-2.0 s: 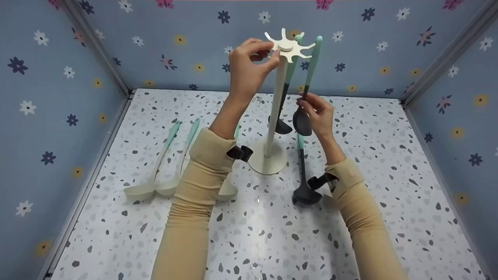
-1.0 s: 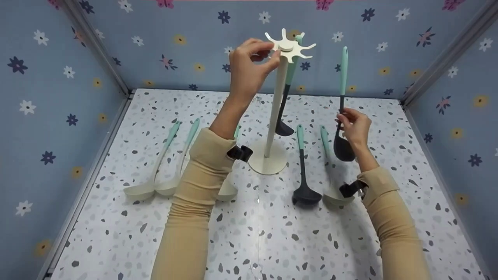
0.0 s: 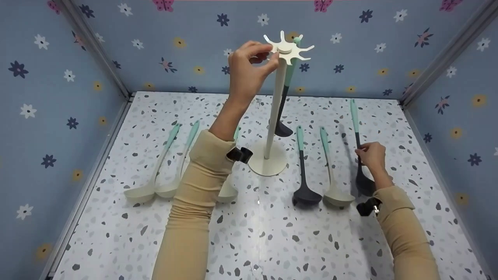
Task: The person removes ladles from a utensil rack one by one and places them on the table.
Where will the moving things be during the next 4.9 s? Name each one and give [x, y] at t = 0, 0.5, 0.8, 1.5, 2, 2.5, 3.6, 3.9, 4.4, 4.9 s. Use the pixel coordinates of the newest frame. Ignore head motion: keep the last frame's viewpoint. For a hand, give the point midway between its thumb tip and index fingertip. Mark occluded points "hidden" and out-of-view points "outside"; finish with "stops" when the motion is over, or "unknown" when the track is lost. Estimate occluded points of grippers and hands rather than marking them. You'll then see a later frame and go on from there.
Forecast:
black ladle with mint handle: [359, 146] [357, 160] [355, 163] [354, 165] [353, 165] [354, 166] hidden hidden [347, 141] [347, 141]
right hand: [352, 145] [352, 160] [350, 164] [349, 166] [349, 167] [350, 165] [318, 124] [307, 113] [292, 100] [281, 91]

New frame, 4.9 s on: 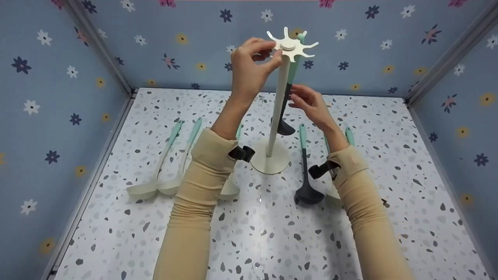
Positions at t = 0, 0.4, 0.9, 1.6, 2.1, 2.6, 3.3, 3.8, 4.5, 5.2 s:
black ladle with mint handle: [289, 87] [289, 87] [290, 88] [294, 88] [300, 83] [321, 83] [355, 102] [379, 123] [388, 151] [387, 164]
right hand: [284, 89] [280, 91] [282, 94] [286, 93] [291, 89] [312, 88] [347, 100] [371, 118] [380, 146] [379, 160]

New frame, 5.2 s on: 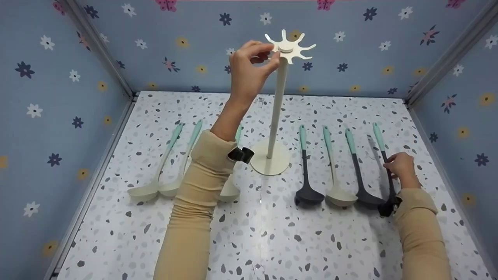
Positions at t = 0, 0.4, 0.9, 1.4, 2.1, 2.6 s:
right hand: [379, 160] [378, 164] [376, 165] [375, 167] [375, 157] [355, 134]

